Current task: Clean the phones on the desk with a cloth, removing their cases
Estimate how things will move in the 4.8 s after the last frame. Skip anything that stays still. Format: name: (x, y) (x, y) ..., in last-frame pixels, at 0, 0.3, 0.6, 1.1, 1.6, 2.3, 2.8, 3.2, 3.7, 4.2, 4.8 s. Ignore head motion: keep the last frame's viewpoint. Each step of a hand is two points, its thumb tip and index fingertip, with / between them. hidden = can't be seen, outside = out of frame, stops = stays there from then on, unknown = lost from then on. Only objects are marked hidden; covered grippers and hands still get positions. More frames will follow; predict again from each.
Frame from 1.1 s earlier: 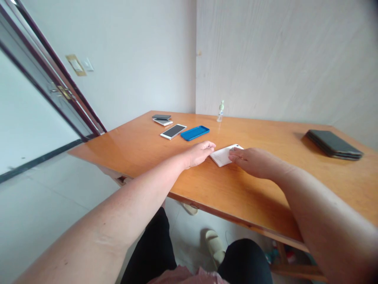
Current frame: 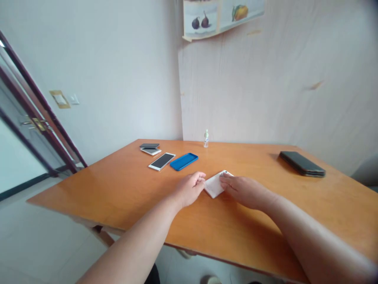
white phone: (217, 183) (221, 179) (216, 181) (216, 181) (217, 180) (219, 179) (220, 180) (221, 178) (222, 177) (219, 177) (223, 176)
small gray cloth: hidden hidden hidden hidden hidden (215, 185) (209, 186) (210, 183) (212, 179) (213, 177) (205, 182)
left hand: (206, 182)/(207, 177) (212, 197)/(209, 178) (211, 195)/(208, 177) (210, 194)/(206, 173) (211, 193)/(208, 177) (210, 191)/(209, 183) (203, 183)/(209, 182) (202, 184)/(209, 182) (202, 184)/(209, 182) (203, 183)/(209, 181) (207, 192)/(207, 174)
right hand: (223, 185)/(219, 184) (214, 192)/(208, 192) (221, 181)/(217, 177) (219, 179)/(215, 173) (223, 183)/(222, 181) (219, 209)/(217, 208) (214, 210)/(209, 202) (217, 201)/(214, 198) (216, 190)/(213, 186) (214, 187)/(213, 182) (205, 192)/(202, 181)

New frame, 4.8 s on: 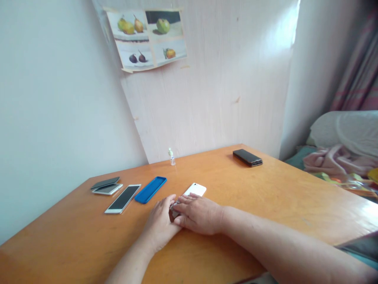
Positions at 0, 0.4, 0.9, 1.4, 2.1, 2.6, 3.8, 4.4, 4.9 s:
white phone: (193, 193) (193, 192) (194, 192) (193, 192) (186, 201) (189, 198) (186, 203) (189, 198) (189, 200)
small gray cloth: (175, 208) (177, 203) (176, 204) (175, 207) (186, 194) (186, 203) (191, 191) (184, 205) (184, 209)
left hand: (181, 218)/(177, 198) (182, 217)/(173, 194) (183, 217)/(171, 191) (182, 217)/(171, 191) (183, 218)/(174, 195) (183, 218)/(181, 203) (185, 220)/(176, 195) (186, 219)/(178, 197) (188, 218)/(179, 202)
right hand: (177, 221)/(173, 208) (180, 212)/(178, 204) (181, 211)/(178, 206) (180, 213)/(176, 206) (187, 205)/(184, 195) (186, 210)/(184, 206) (190, 199)/(190, 188) (187, 220)/(186, 204) (188, 221)/(186, 208)

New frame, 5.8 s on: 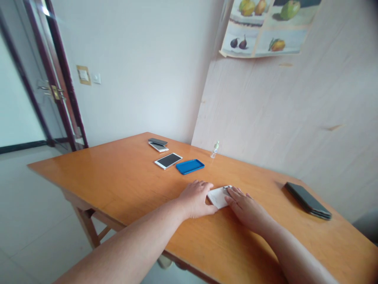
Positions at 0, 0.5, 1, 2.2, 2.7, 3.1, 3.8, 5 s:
small gray cloth: (226, 190) (224, 189) (222, 189) (212, 198) (210, 199) (225, 195) (221, 193) (221, 191)
left hand: (217, 210)/(214, 192) (217, 210)/(214, 187) (217, 210)/(214, 186) (218, 209)/(214, 188) (217, 209)/(214, 195) (219, 211)/(215, 195) (215, 187)/(211, 197) (209, 177)/(210, 180)
right hand: (227, 199)/(225, 190) (225, 196)/(223, 187) (223, 197)/(222, 187) (216, 212)/(213, 199) (219, 212)/(210, 199) (231, 195)/(226, 192) (228, 189)/(223, 198) (226, 190)/(223, 196)

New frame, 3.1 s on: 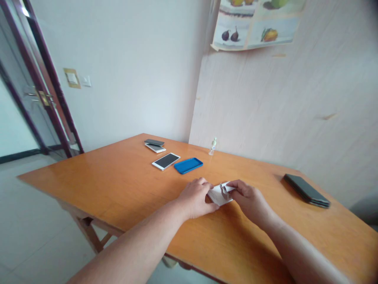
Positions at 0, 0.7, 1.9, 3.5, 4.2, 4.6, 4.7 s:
small gray cloth: (225, 192) (221, 190) (221, 189) hidden (229, 186) (220, 186) (225, 183)
left hand: (219, 208)/(215, 192) (215, 185)/(211, 195) (208, 175)/(209, 178) (218, 205)/(214, 187) (218, 207)/(213, 185) stops

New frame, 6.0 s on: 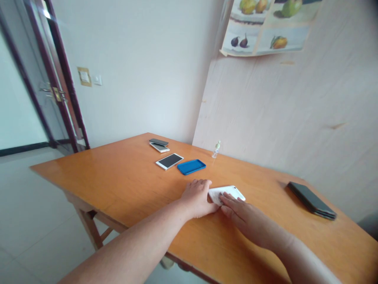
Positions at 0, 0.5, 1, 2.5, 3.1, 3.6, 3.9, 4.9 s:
small gray cloth: (220, 196) (218, 197) (217, 197) (211, 194) (210, 192) (211, 191) (218, 190) (223, 191)
left hand: (219, 206)/(212, 185) (219, 205)/(212, 188) (218, 205)/(212, 190) (216, 205)/(212, 191) (217, 204)/(212, 191) (216, 203)/(213, 191) (216, 204)/(212, 190) (217, 205)/(213, 194)
right hand: (226, 208)/(220, 197) (223, 211)/(218, 197) (221, 208)/(217, 197) (217, 206)/(211, 191) (218, 201)/(211, 190) (218, 200)/(210, 189) (221, 198)/(215, 188) (228, 207)/(222, 192)

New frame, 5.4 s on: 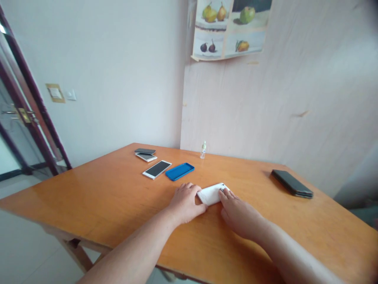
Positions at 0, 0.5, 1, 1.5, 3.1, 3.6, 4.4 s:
white phone: (213, 193) (214, 192) (214, 191) (214, 191) (218, 189) (217, 185) (216, 185)
small gray cloth: (221, 192) (222, 192) (219, 192) (218, 189) hidden (200, 188) (209, 184)
left hand: (206, 207)/(203, 195) (203, 203)/(202, 194) (202, 201)/(202, 192) (202, 202)/(202, 191) (204, 202)/(198, 193) (203, 198)/(198, 189) (204, 192)/(199, 183)
right hand: (227, 209)/(220, 193) (223, 209)/(218, 197) (219, 210)/(215, 195) (218, 205)/(213, 191) unknown

